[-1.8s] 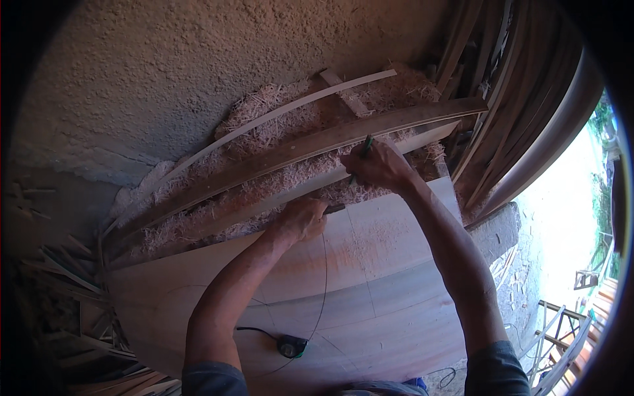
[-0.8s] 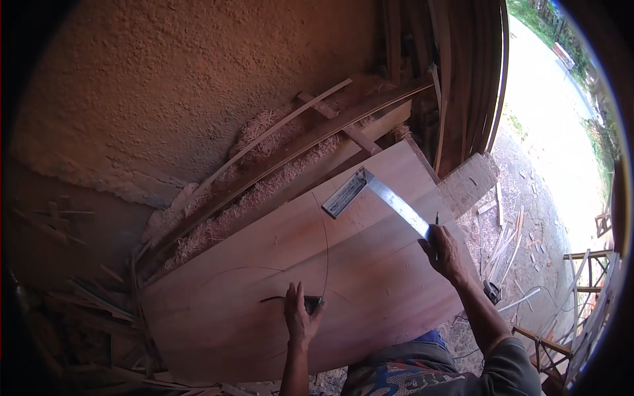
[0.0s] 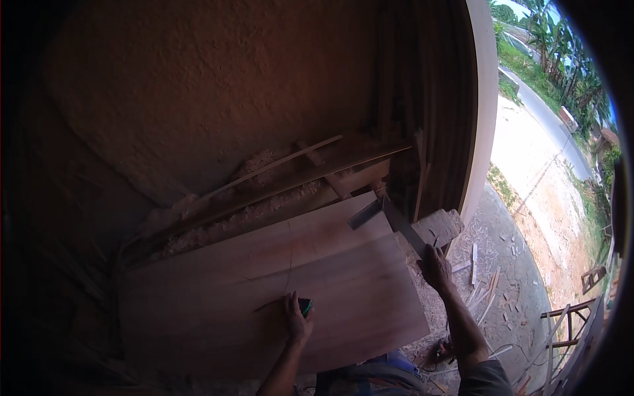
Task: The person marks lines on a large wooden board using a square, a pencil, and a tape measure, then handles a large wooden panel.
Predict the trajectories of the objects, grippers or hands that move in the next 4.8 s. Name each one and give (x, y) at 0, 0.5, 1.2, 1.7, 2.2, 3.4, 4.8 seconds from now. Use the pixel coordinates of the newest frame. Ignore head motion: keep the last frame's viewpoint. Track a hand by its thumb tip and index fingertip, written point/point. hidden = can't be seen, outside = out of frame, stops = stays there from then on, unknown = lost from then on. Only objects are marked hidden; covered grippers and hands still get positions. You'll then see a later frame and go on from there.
metal try square: (396, 220) (326, 214) (300, 205) (430, 209) (435, 230) (445, 226) (441, 228)
green carpenter pencil: (436, 245) (371, 211) (433, 220) (468, 226) (465, 237) hidden hidden
green and black tape measure: (304, 308) (317, 323) (323, 308) (367, 278) (417, 242) stops
large unmarked wooden panel: (483, 99) (483, 99) (483, 99) (483, 99) (483, 99) (483, 99) (503, 82)
left hand: (313, 309)/(295, 293) (328, 323)/(306, 316) (331, 309)/(309, 302) (372, 282)/(359, 263) (417, 251)/(412, 236) (416, 260)/(401, 241) (464, 129)/(455, 129)
right hand: (419, 263)/(428, 247) (370, 234)/(369, 220) (340, 203)/(337, 192) (461, 242)/(462, 230) (467, 235)/(465, 226) (442, 239)/(440, 235) unknown

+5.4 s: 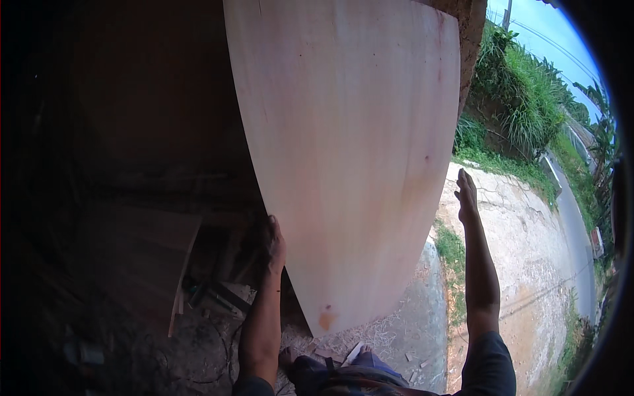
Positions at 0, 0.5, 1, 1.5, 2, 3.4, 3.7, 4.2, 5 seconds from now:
large unmarked wooden panel: (347, 144) (342, 137) (271, 162) (195, 176) (180, 195) (105, 219) (100, 207) (88, 203) (79, 200)
left hand: (274, 218)/(273, 216) (269, 229)/(264, 230) (250, 323)/(258, 316) (231, 331)/(241, 323) (210, 339)/(214, 324) (171, 306)/(181, 298) (155, 283)/(162, 276) (134, 254)/(140, 249) (114, 236)/(117, 234)
right hand: (462, 170)/(460, 170) (453, 169)/(444, 169) (492, 226)/(475, 219) (439, 282)/(435, 274) (390, 307)/(405, 296) (53, 193)/(64, 182) (56, 182)/(66, 173) (54, 184)/(60, 171) (53, 188)/(57, 177)

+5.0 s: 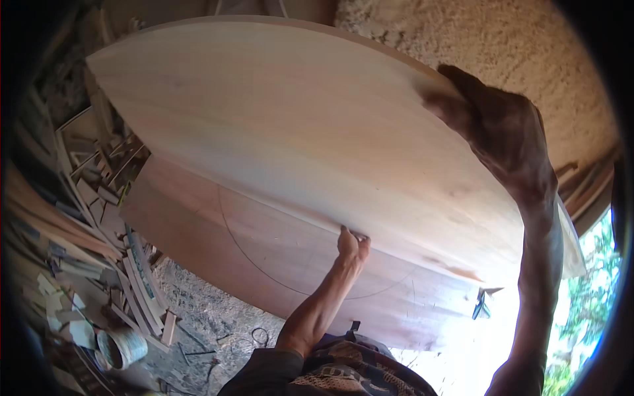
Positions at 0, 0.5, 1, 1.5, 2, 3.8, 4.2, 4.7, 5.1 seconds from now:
large unmarked wooden panel: (347, 148) (443, 214) (503, 366) (367, 345) (323, 302) (403, 270) (361, 256) (306, 235) (302, 225)
left hand: (343, 222)/(351, 221) (314, 198)/(293, 168) (168, 358)/(149, 258) (189, 371)/(198, 343) (214, 349)/(232, 331) unknown
right hand: (429, 109)/(437, 75) (486, 194)/(505, 163) (542, 358)/(557, 342) outside (415, 387)/(409, 382) (426, 330)/(423, 330) (444, 341)/(443, 343) (457, 312)/(460, 317) (454, 308)/(467, 309)

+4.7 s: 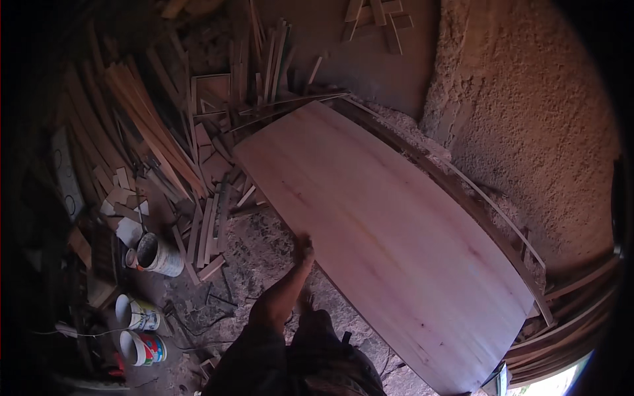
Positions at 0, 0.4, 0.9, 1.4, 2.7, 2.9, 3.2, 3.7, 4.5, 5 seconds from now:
large unmarked wooden panel: (386, 233) (387, 225) (367, 205) (335, 184) (322, 174) (329, 166) (360, 191) (395, 244) (442, 288) (454, 301)
left hand: (314, 239)/(301, 233) (330, 249)/(314, 243) (304, 212)/(289, 204) (279, 179)/(268, 178) (263, 167)/(260, 164) (260, 168)/(260, 165) (257, 168)/(258, 169) (297, 186)/(306, 178) (345, 277)/(369, 272) (370, 320)/(399, 317)
right hand: (475, 381)/(475, 390) (475, 371)/(485, 379) (415, 279)/(433, 280) (373, 167)/(386, 159) (359, 143)/(373, 137) (333, 158)/(343, 149) (313, 189)/(326, 183) (369, 293)/(369, 313) (399, 390)/(399, 387) outside

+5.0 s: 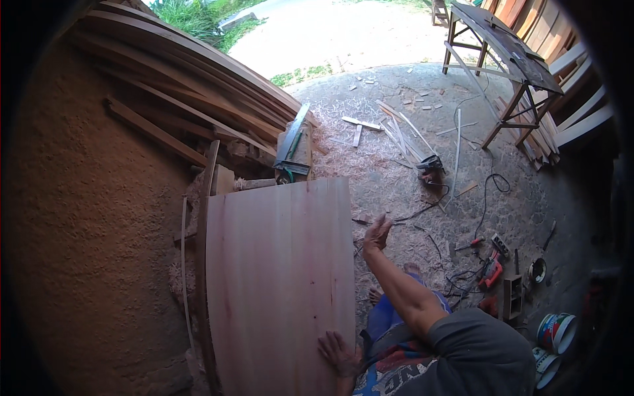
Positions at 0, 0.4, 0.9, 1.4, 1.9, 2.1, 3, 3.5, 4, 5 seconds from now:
large unmarked wooden panel: (280, 302) (277, 302) (273, 319) (278, 319) (276, 318) (281, 322) (288, 347) (277, 362) (283, 384) (275, 383)
left hand: (360, 346)/(336, 333) (358, 331)/(333, 313) (355, 292)/(334, 273) (356, 285)/(336, 268) (357, 289)/(337, 272) (359, 289)/(340, 271) outside outside outside outside
right hand: (381, 216)/(381, 220) (371, 196)/(372, 202) (375, 180)/(370, 189) (332, 195)/(336, 193) (310, 165)/(322, 175) (311, 159)/(321, 166) (335, 192)/(331, 176) (319, 330)/(303, 325) outside outside

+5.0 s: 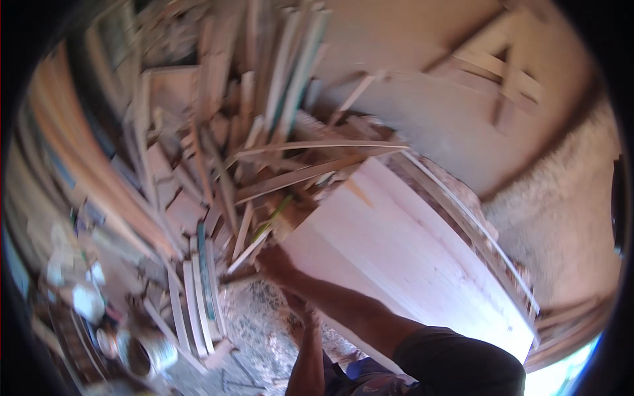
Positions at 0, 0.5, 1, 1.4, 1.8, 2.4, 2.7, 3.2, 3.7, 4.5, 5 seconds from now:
metal try square: (508, 386) (508, 386) (508, 386) (508, 386) (508, 386) (506, 385) (511, 389) outside outside (309, 322) (299, 301)
green carpenter pencil: (508, 392) (508, 392) (508, 392) (508, 392) (508, 392) (496, 394) outside outside outside outside outside
large unmarked wooden panel: (406, 267) (421, 300) (446, 328) stops
left hand: (310, 298)/(300, 279) (317, 284)/(305, 267) (426, 349)/(435, 330) (452, 372)/(465, 357) unknown
right hand: (269, 267)/(271, 264) (376, 311)/(383, 293) (445, 374)/(457, 364) outside/(491, 395) (502, 395)/(505, 390) (497, 390)/(494, 393) (502, 395)/outside outside outside outside outside

